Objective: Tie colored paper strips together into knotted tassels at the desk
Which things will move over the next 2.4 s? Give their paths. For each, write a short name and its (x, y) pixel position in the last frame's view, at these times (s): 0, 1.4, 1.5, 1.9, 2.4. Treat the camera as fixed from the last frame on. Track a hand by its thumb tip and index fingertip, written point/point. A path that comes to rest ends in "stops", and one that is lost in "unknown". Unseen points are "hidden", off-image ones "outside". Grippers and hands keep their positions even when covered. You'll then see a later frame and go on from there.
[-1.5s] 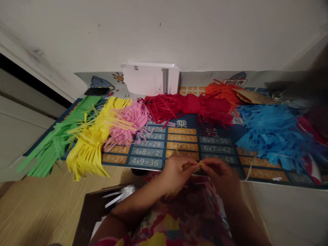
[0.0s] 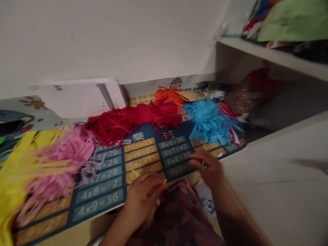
yellow paper tassel: (153, 210) (140, 225) (139, 229) (126, 227) (119, 226)
thin white ribbon: hidden (211, 181) (208, 181) (141, 176) (132, 184)
left hand: (164, 181)/(164, 184) (156, 198)/(152, 209) (155, 198)/(154, 208) (120, 191)/(128, 184) (115, 188)/(122, 183)
right hand: (190, 157)/(188, 158) (289, 142)/(281, 144) (270, 143)/(265, 142) (149, 182)/(150, 174) (139, 187)/(143, 180)

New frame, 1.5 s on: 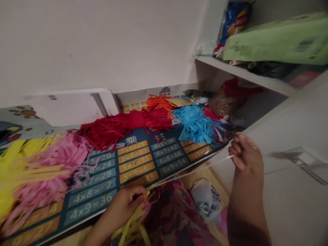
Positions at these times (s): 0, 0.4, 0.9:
yellow paper tassel: (133, 222) (121, 217) (114, 218)
thin white ribbon: (194, 171) (135, 171) (127, 180)
left hand: (148, 193)/(147, 202) (116, 183)/(123, 181) (111, 183)/(117, 181)
right hand: (237, 134)/(236, 135) (142, 175)/(143, 170) (133, 182)/(137, 177)

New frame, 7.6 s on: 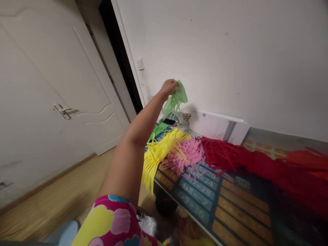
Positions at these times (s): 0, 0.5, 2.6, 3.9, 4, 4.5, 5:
green fringed paper sheet: (176, 98) outside (277, 244) (258, 220) (258, 222) (264, 223) (264, 221)
left hand: (178, 84)/(178, 86) outside (250, 232)/(251, 234) (237, 201)/(236, 199) (237, 201)/(235, 199) (245, 205)/(245, 203) (244, 209)/(243, 210)

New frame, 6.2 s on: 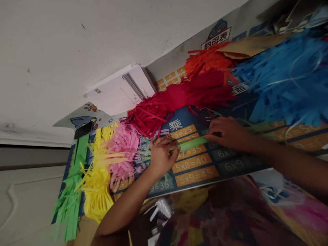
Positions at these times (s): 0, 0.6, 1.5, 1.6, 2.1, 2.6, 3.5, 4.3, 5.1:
green fringed paper sheet: (192, 143) (195, 141) (192, 143) (193, 144) (192, 144) (193, 144) (188, 145) (193, 144) (243, 220)
left hand: (178, 147)/(178, 151) (180, 147)/(182, 145) (181, 150)/(182, 150) (179, 151)/(181, 152) (177, 147)/(176, 151) (177, 148)/(176, 150) (184, 148)/(184, 148) (181, 149)/(186, 148) (211, 207)/(217, 203)
right hand: (205, 135)/(209, 137) (208, 131)/(207, 130) (208, 140)/(204, 141) (210, 139)/(207, 141) (206, 136)/(209, 137) (207, 136)/(211, 135) (197, 141)/(197, 143) (203, 139)/(201, 141) (216, 200)/(216, 189)

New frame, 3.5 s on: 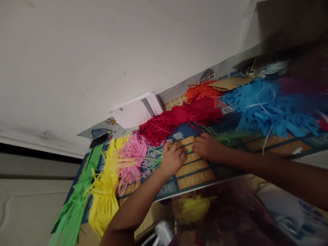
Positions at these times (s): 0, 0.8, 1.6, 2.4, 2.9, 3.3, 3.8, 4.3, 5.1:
green fringed paper sheet: (190, 152) (194, 151) (224, 189) (209, 190) (196, 194) (197, 195) (198, 203) (200, 190) (198, 194)
left hand: (186, 155)/(187, 155) (184, 155)/(188, 155) (202, 180)/(205, 177) (202, 172)/(205, 171) (193, 164)/(197, 168) (198, 167)/(203, 169) (200, 169)/(199, 168) (202, 164)/(202, 165) (203, 167)/(205, 165)
right hand: (197, 149)/(198, 151) (202, 148)/(201, 149) (204, 175)/(208, 176) (204, 170)/(207, 171) (223, 107)/(225, 107) (221, 108)/(225, 104) (222, 102)/(226, 106) (208, 163)/(208, 159) (209, 165)/(207, 164)

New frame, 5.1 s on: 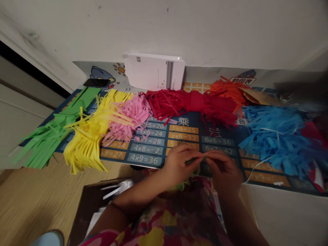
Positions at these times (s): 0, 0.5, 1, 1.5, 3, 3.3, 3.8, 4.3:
green fringed paper sheet: (186, 176) (185, 147) (188, 141) (190, 142) (187, 144) (187, 145) (187, 144) (189, 143)
left hand: (203, 157)/(205, 156) (203, 125)/(205, 125) (200, 126)/(200, 128) (200, 127)/(199, 127) (200, 125)/(200, 125) stops
right hand: (207, 159)/(207, 157) (206, 125)/(209, 123) (202, 127)/(203, 126) stops

